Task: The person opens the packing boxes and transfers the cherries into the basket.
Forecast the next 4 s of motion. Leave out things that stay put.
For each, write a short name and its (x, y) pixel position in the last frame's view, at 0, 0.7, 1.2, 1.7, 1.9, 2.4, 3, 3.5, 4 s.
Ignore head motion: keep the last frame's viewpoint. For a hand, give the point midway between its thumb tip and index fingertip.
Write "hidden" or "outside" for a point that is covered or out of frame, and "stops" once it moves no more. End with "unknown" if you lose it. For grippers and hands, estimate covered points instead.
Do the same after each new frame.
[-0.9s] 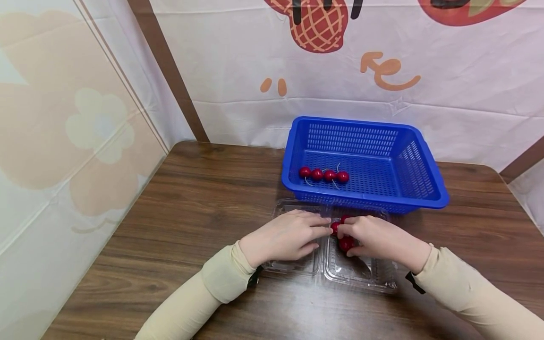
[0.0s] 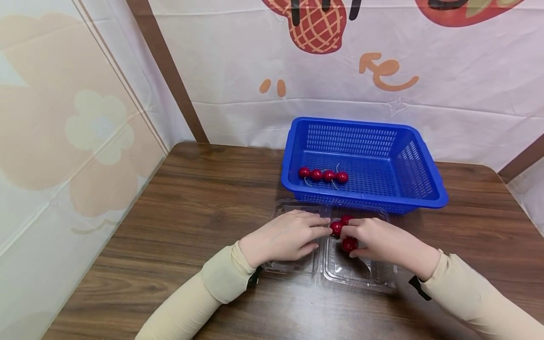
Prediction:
red cherry with stem: (349, 245) (356, 242) (361, 240) (365, 237) (366, 235) (367, 230) (369, 218) (369, 207) (365, 194)
right hand: (334, 247) (340, 247) (344, 244) (350, 242) (351, 240) (351, 235) (353, 223) (353, 213) (349, 199)

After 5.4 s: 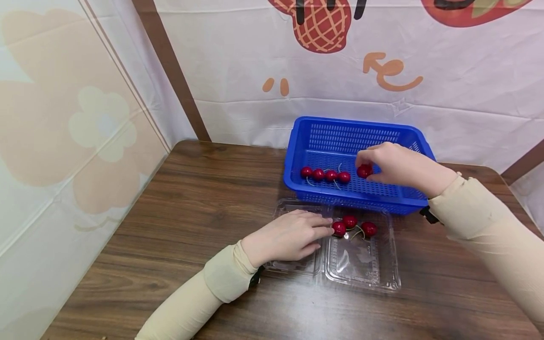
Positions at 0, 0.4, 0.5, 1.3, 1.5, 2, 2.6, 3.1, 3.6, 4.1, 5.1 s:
red cherry with stem: (365, 170) (365, 166) (365, 165) (362, 162) (361, 162) (359, 160) (356, 159) (356, 164) (357, 169) (355, 174) (355, 177)
right hand: (351, 177) (352, 172) (352, 171) (350, 166) (348, 165) (347, 164) (346, 162) (345, 167) (347, 172) (345, 176) (345, 179)

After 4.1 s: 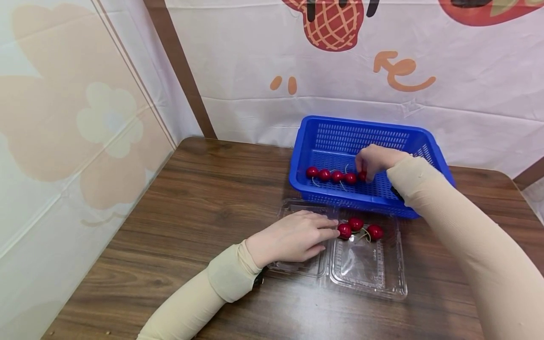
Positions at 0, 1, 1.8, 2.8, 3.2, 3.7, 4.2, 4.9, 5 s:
right hand: (353, 177) (352, 180) (351, 180) (353, 169) (355, 166) (359, 169) (365, 176) (376, 188) (378, 190)

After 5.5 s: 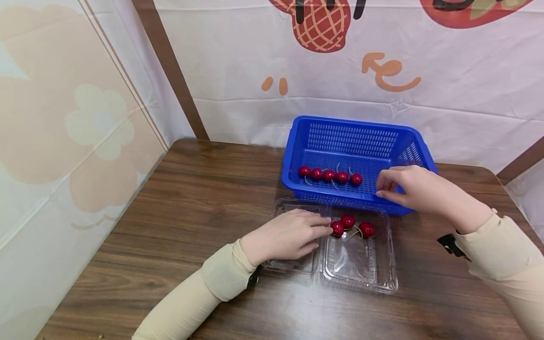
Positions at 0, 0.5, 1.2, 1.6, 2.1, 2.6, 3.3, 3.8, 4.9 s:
right hand: (367, 195) (362, 204) (357, 219) (353, 228) (353, 232) (355, 231) (354, 230) stops

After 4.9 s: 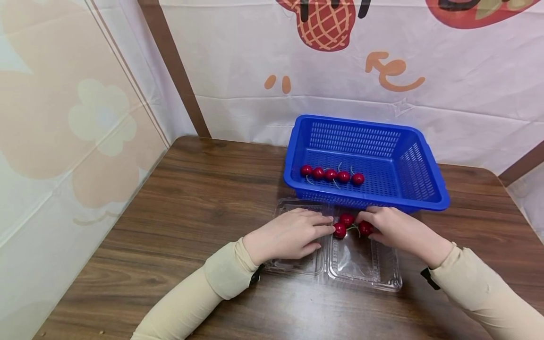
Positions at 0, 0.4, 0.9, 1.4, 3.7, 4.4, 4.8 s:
red cherry with stem: (366, 228) (368, 226) (371, 224) (374, 225) (382, 204) (386, 180) (382, 173)
right hand: (352, 230) (354, 229) (357, 228) (360, 231) (362, 208) (369, 186) (367, 179)

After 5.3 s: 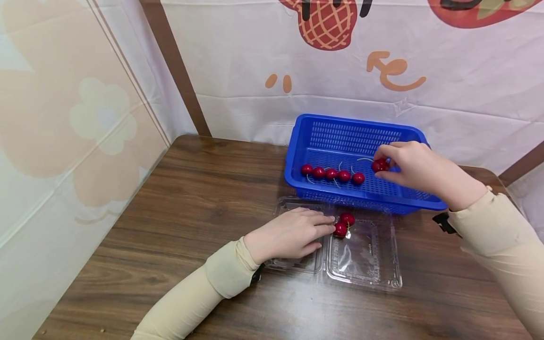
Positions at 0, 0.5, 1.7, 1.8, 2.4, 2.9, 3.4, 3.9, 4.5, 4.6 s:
red cherry with stem: (379, 165) (377, 156) (374, 151) (373, 151) (373, 155) (372, 157) (371, 159) (370, 166) (370, 171) (370, 172)
right hand: (365, 171) (362, 162) (361, 156) (361, 156) (362, 160) (360, 161) (360, 163) (359, 169) (359, 173) (359, 174)

